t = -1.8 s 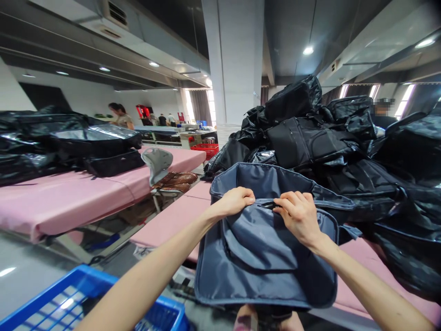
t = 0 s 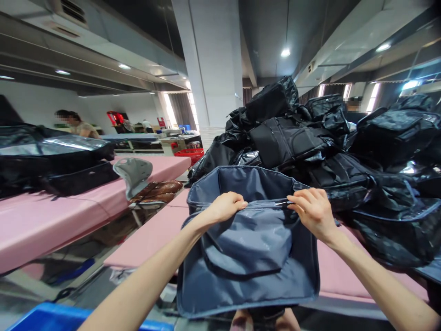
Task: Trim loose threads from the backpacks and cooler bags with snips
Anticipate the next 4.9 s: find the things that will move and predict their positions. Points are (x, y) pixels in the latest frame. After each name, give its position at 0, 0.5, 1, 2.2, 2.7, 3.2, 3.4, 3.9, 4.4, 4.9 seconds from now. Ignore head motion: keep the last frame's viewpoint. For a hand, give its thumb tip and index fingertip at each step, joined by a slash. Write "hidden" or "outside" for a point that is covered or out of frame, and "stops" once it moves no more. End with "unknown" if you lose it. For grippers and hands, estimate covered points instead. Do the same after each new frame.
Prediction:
black and grey camouflage backpack: (249, 237) (250, 235) (247, 249) (238, 238) (239, 238) (246, 238) (249, 240) (245, 238) (247, 242) (267, 234)
small metal thread snips: (284, 203) (328, 219) (334, 194) hidden (235, 176) (225, 303) (224, 304) (312, 221) (300, 196) (335, 200)
left hand: (244, 204)/(240, 213) (194, 221)/(209, 206) (193, 207)/(204, 204) (195, 168)/(200, 170) (195, 168)/(196, 170) (207, 175)/(203, 161) (252, 199)/(264, 191) (256, 218)/(270, 216) (189, 214)/(195, 210) (239, 173)/(236, 183)
right hand: (290, 203)/(289, 200) (322, 225)/(325, 213) (336, 180)/(316, 188) (195, 160)/(189, 157) (237, 172)/(223, 172) (236, 275)/(227, 276) (229, 281)/(224, 278) (314, 218)/(287, 214) (289, 201)/(298, 206) (336, 198)/(326, 195)

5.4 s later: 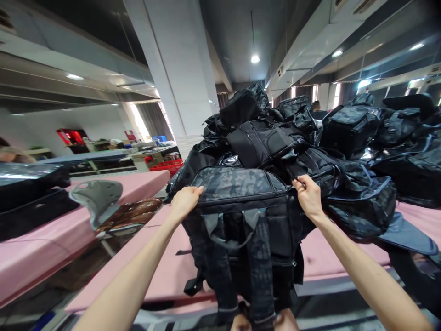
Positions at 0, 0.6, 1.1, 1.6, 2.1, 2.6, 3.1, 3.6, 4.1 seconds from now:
black and grey camouflage backpack: (243, 237) (245, 227) (246, 231) (246, 233) (234, 226) (246, 226) (245, 229) (245, 227) (244, 223)
small metal thread snips: (296, 185) (308, 183) (290, 200) (290, 198) (292, 194) (296, 217) (274, 213) (270, 212) (284, 207)
left hand: (202, 187)/(200, 196) (276, 197)/(274, 195) (276, 195)/(266, 200) (278, 196)/(267, 201) (253, 181)/(256, 183) (268, 222)/(268, 219) (263, 219)/(265, 224) (267, 217)/(266, 210) (240, 240)/(234, 238)
right hand: (295, 181)/(294, 183) (308, 188)/(311, 177) (294, 205)/(293, 199) (293, 201)/(292, 199) (292, 200)/(293, 193) (297, 221)/(296, 216) (276, 215)/(273, 216) (276, 218)/(273, 212) (286, 212)/(287, 206)

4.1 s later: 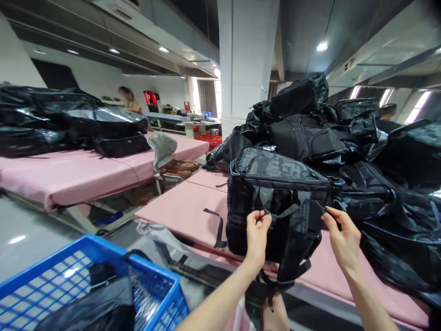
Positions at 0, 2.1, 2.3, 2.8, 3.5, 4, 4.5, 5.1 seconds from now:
black and grey camouflage backpack: (278, 210) (272, 230) (271, 231) (273, 229) (273, 231) (274, 230) (275, 233) (277, 236)
small metal thread snips: (323, 211) (312, 217) (308, 212) (262, 262) (323, 253) (311, 249) (318, 239) (285, 250)
left hand: (271, 222)/(265, 218) (238, 209)/(230, 208) (242, 207)/(236, 206) (246, 233)/(250, 232) (299, 235)/(297, 241) (299, 237)/(296, 241) (302, 240)/(296, 246) (265, 253)/(264, 246)
right hand: (326, 216)/(325, 211) (304, 213)/(311, 212) (300, 211)/(307, 210) (270, 259)/(261, 251) (314, 251)/(319, 240) (311, 253)/(312, 247) (310, 246)/(308, 233) (280, 255)/(281, 251)

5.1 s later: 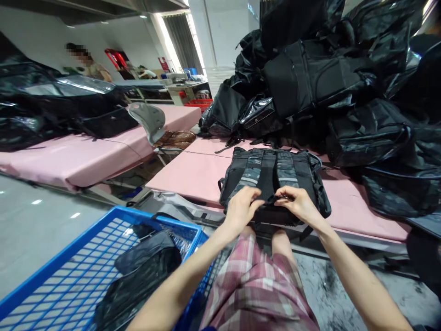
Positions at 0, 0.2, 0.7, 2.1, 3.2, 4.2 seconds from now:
small metal thread snips: (283, 197) (287, 197) (288, 204) (253, 192) (275, 191) (308, 187)
left hand: (264, 201)/(263, 195) (250, 216)/(248, 215) (260, 200)/(261, 203) (259, 214)/(259, 211) (264, 194)/(263, 188) (246, 229)/(253, 221)
right hand: (277, 201)/(278, 198) (280, 204)/(283, 200) (281, 209)/(279, 206) (250, 193)/(248, 191) (280, 194)/(280, 192) (301, 189)/(304, 186)

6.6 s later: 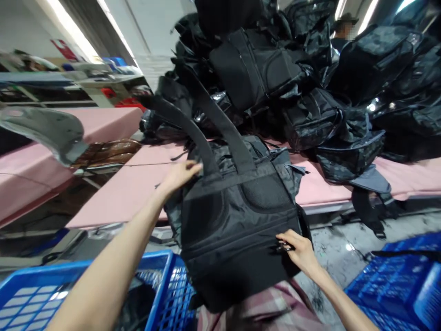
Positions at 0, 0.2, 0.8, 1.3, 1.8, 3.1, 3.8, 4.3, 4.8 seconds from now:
black and grey camouflage backpack: (238, 225) (238, 226) (239, 215) (242, 212) (241, 215) (246, 222) (239, 218) (236, 221) (241, 206)
small metal thread snips: (283, 246) (296, 236) (290, 211) (289, 207) (289, 206) (207, 224) (199, 225) (208, 213) (262, 163)
left hand: (203, 162)/(198, 164) (198, 181)/(193, 179) (275, 210)/(273, 204) (278, 206)/(277, 203) (279, 202)/(277, 205) (188, 226)/(191, 222) (183, 227)/(188, 230) (172, 225)/(179, 242) (235, 161)/(231, 158)
right hand: (288, 245)/(277, 241) (294, 234)/(286, 229) (296, 214)/(295, 211) (293, 208)/(293, 204) (292, 207)/(291, 204) (211, 221)/(211, 218) (204, 222)/(205, 222) (213, 212)/(212, 210) (261, 162)/(262, 161)

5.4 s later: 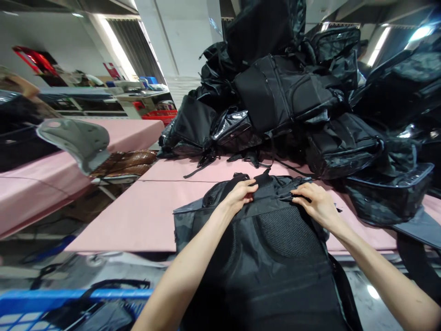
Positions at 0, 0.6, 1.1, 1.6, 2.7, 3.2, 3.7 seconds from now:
black and grey camouflage backpack: (262, 256) (261, 257) (257, 258) (257, 260) (255, 287) outside outside
small metal thread snips: (289, 197) (283, 195) (279, 195) (243, 202) (328, 231) (408, 316) outside
left hand: (259, 187)/(257, 180) (259, 187)/(258, 181) (239, 179)/(241, 172) (198, 199)/(201, 199) (186, 273)/(192, 274) (206, 297)/(193, 317) unknown
right hand: (293, 197)/(290, 193) (289, 196)/(286, 194) (284, 194)/(282, 194) (246, 201)/(246, 202) (324, 233)/(325, 227) (393, 313)/(371, 281) outside

